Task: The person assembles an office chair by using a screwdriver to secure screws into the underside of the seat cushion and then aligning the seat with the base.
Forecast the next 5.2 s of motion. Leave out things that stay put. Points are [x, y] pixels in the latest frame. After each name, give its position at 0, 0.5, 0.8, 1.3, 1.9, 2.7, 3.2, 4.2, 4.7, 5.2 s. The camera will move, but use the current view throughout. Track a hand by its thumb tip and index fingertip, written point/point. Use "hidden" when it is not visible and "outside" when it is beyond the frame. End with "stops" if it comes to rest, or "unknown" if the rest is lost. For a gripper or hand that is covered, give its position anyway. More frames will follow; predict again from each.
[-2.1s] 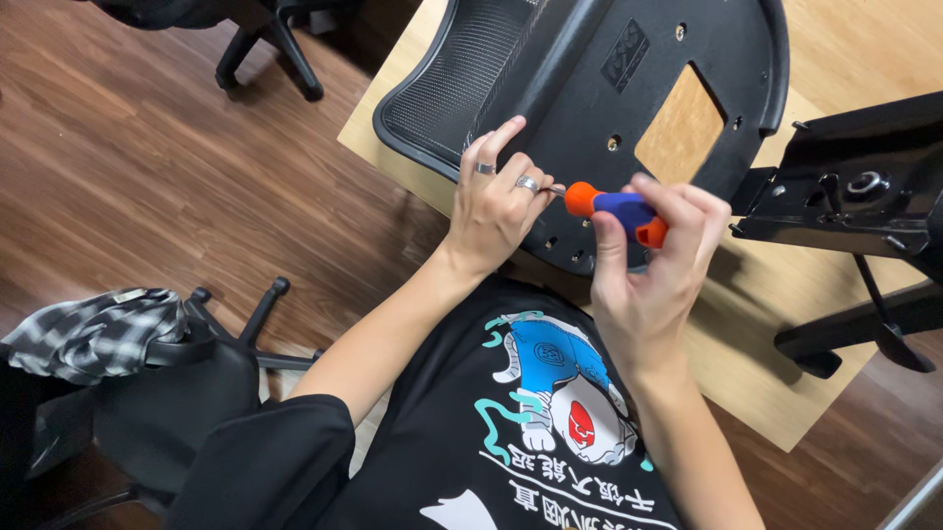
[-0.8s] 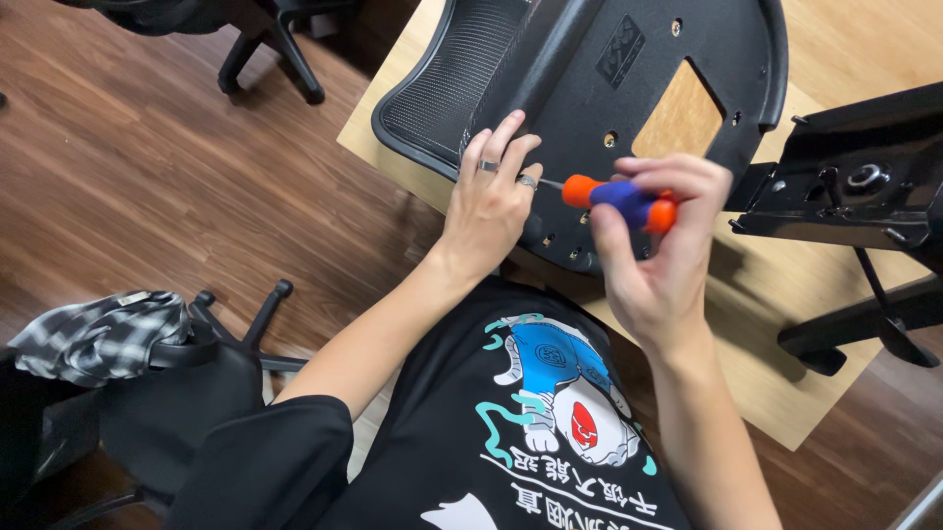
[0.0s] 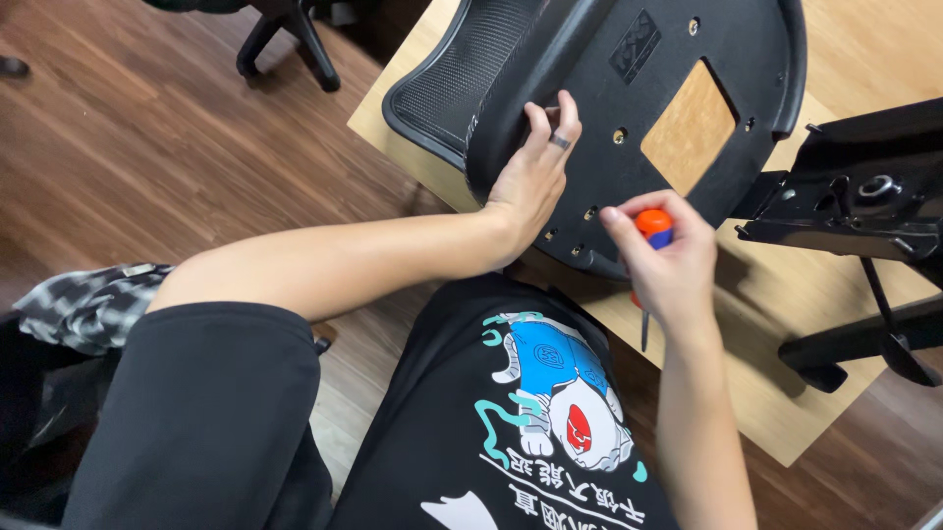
orange and blue screwdriver: [651, 250] [598, 209] [600, 203] [591, 195] [664, 260] [649, 207] [647, 200] [648, 209] [687, 310] [697, 335]
left hand: [537, 178]/[536, 136] [540, 183]/[543, 137] [548, 179]/[544, 139] [556, 175]/[555, 137] [639, 216]/[618, 236] [543, 172]/[483, 130] [550, 166]/[481, 130] [541, 173]/[489, 150] [541, 167]/[498, 175] unknown
right hand: [616, 210]/[627, 214] [567, 206]/[579, 186] [572, 196]/[582, 177] [567, 193]/[578, 172] [628, 239]/[644, 233] [608, 168]/[606, 146] [603, 166]/[601, 159] [603, 172]/[605, 165] [647, 280]/[645, 274] [692, 286]/[693, 274]

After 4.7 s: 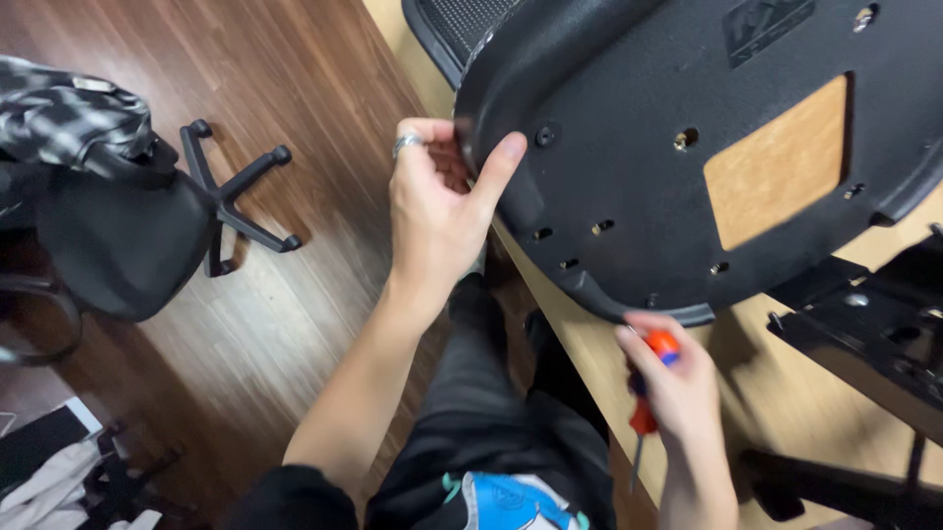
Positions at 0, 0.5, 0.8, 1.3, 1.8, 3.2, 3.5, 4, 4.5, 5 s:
orange and blue screwdriver: [650, 390] [654, 411] [653, 402] [634, 400] [635, 409] [644, 255] [649, 242] [646, 244] [627, 237] [638, 228]
small silver screw: hidden hidden hidden hidden hidden [620, 205] [625, 187] [622, 207] [593, 191] [599, 184]
right hand: [621, 334]/[624, 324] [675, 357]/[685, 340] [680, 348]/[687, 344] [666, 347]/[658, 344] [671, 364]/[665, 361] [613, 210]/[630, 203] [618, 191]/[634, 189] [605, 206]/[633, 202] [583, 198]/[612, 190] [589, 199]/[618, 190]

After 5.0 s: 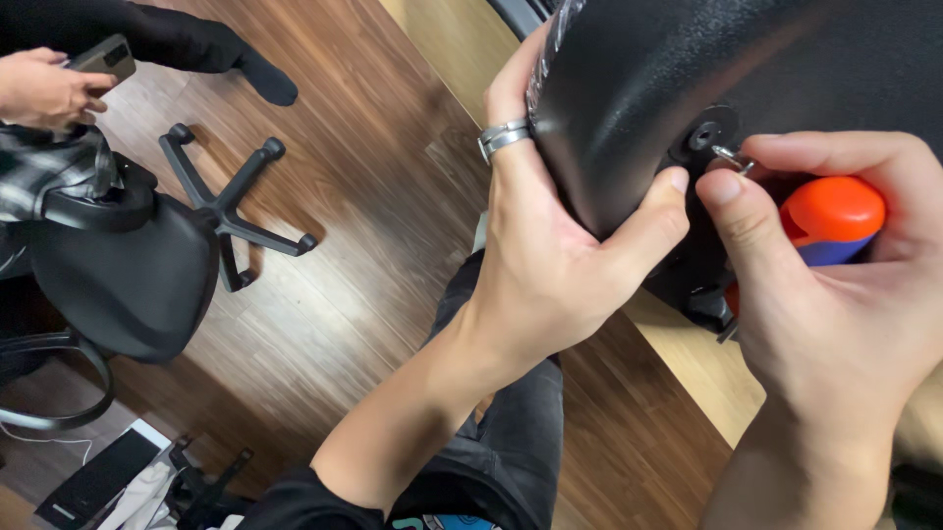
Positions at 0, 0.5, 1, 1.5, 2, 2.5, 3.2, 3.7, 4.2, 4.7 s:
orange and blue screwdriver: [822, 233] [830, 244] [833, 236] [840, 233] [827, 233] [793, 212] [775, 208] [763, 224] [757, 263] [753, 248]
small silver screw: [732, 159] [724, 173] [726, 166] [733, 170] [719, 171] [695, 164] [677, 159] [683, 168] stops
left hand: [678, 188]/[555, 49] [670, 213]/[548, 54] [597, 170]/[563, 42] [566, 91]/[605, 54] [582, 87]/[583, 40] [565, 84]/[560, 30] [555, 75]/[550, 10] [556, 91]/[564, 38] [561, 88]/[567, 36] [558, 94]/[565, 47]
right hand: [715, 187]/[773, 167] [709, 195]/[768, 183] [704, 190]/[763, 176] [707, 189]/[769, 182] [697, 181]/[756, 176] [676, 175]/[720, 165] [656, 174]/[717, 172] [666, 174]/[721, 194] [681, 185]/[726, 211] [670, 174]/[719, 214]

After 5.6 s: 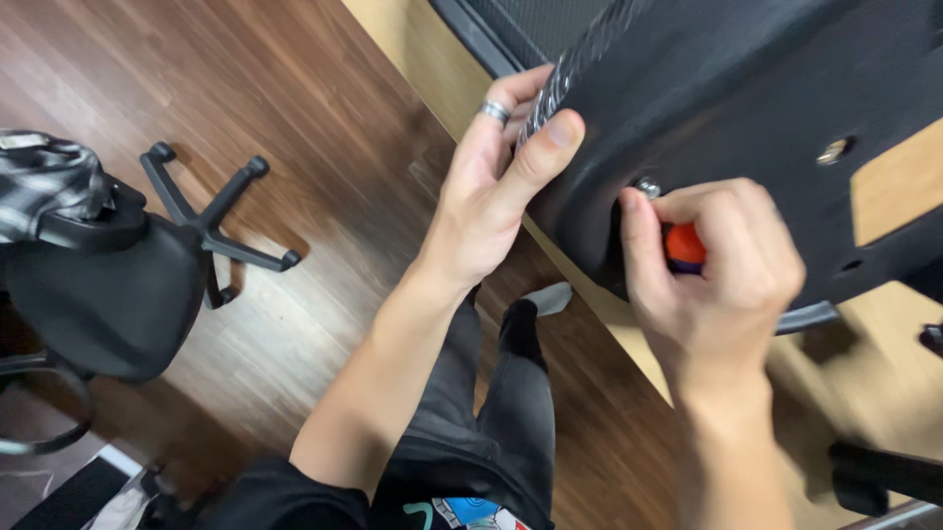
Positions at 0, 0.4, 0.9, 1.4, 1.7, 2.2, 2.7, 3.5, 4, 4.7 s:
orange and blue screwdriver: [684, 249] [664, 202] [694, 184] [691, 176] [689, 200] [882, 347] [869, 344] [868, 355] [862, 352] [872, 332]
small silver screw: [648, 188] [657, 174] [668, 157] [679, 138] [672, 152] [660, 174] [661, 177] [660, 174] stops
left hand: [562, 134]/[564, 86] [591, 146]/[557, 31] [638, 128]/outside [653, 129]/[597, 3] [655, 156]/[602, 21] [630, 176]/[584, 44] [628, 183]/[584, 52] stops
right hand: [634, 199]/[666, 225] [630, 160]/[657, 172] [649, 154]/[681, 137] [657, 139]/[686, 152] [656, 154]/[684, 174] outside outside [942, 426]/outside [932, 426]/outside [912, 396]/outside

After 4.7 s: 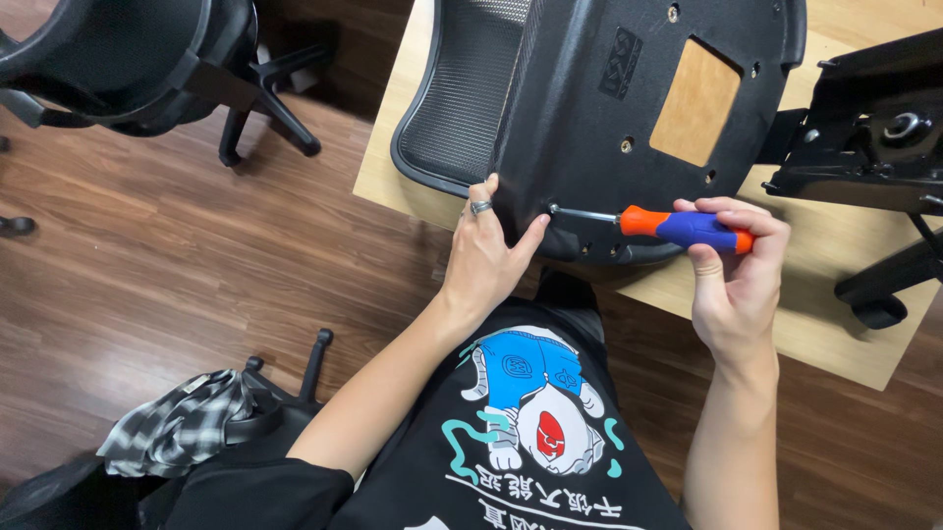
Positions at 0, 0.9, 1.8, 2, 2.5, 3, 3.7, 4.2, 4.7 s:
orange and blue screwdriver: [659, 225] [620, 247] [620, 226] [617, 232] [616, 233] [627, 240] [642, 255] [638, 252] [647, 250]
left hand: [542, 221]/[490, 181] [537, 220]/[486, 182] [534, 222]/[481, 182] [539, 223]/[486, 184] [538, 228]/[484, 189] [547, 228]/[494, 191] [549, 230]/[497, 194] [556, 244]/[495, 183] [558, 243]/[499, 173]
right hand: [689, 241]/[721, 221] [652, 259]/[688, 229] [639, 252]/[673, 203] [628, 256]/[649, 216] [630, 251]/[653, 213] [638, 266]/[660, 221] [681, 255]/[717, 269] [662, 261]/[701, 249] [670, 259]/[710, 260]

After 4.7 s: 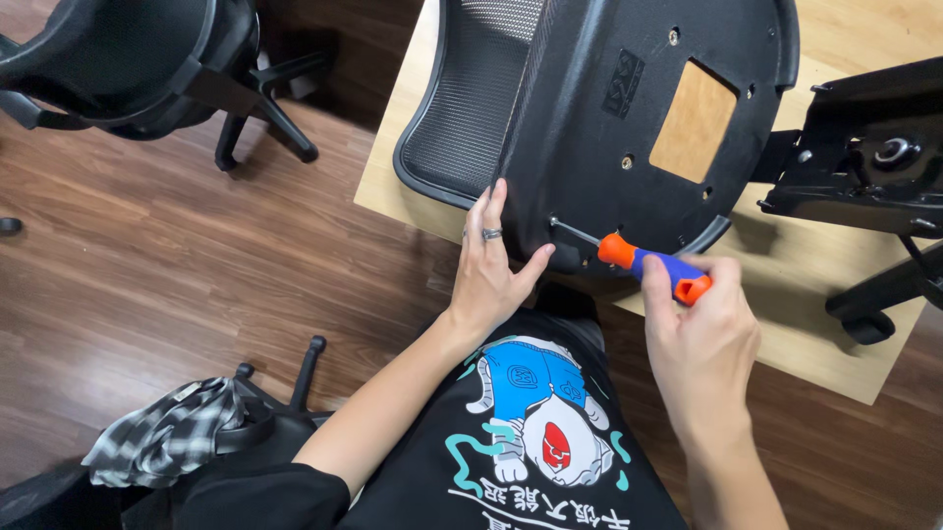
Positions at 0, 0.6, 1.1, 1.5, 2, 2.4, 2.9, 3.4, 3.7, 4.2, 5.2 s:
orange and blue screwdriver: [634, 259] [626, 264] [619, 262] [619, 260] [610, 271] [623, 258] [627, 248] [654, 285] [670, 356] [709, 439] outside
small silver screw: [553, 221] [554, 223] [554, 226] [556, 226] [553, 226] [547, 221] [541, 211] [526, 233] stops
left hand: [548, 250]/[494, 180] [548, 253]/[495, 183] [547, 254]/[494, 185] [547, 254]/[494, 186] [547, 254]/[495, 185] [543, 249]/[491, 181] [540, 244]/[489, 177] [536, 236]/[482, 178] [532, 234]/[497, 167] [600, 246]/[570, 188] [586, 241]/[523, 243]
right hand: [655, 268]/[693, 271] [644, 285]/[687, 287] [638, 264]/[675, 264] [612, 284]/[652, 256] [615, 288]/[637, 258] [603, 264]/[655, 277] [609, 248]/[647, 277] [641, 310]/[662, 326] [658, 368]/[642, 378] [700, 463]/[695, 442] outside

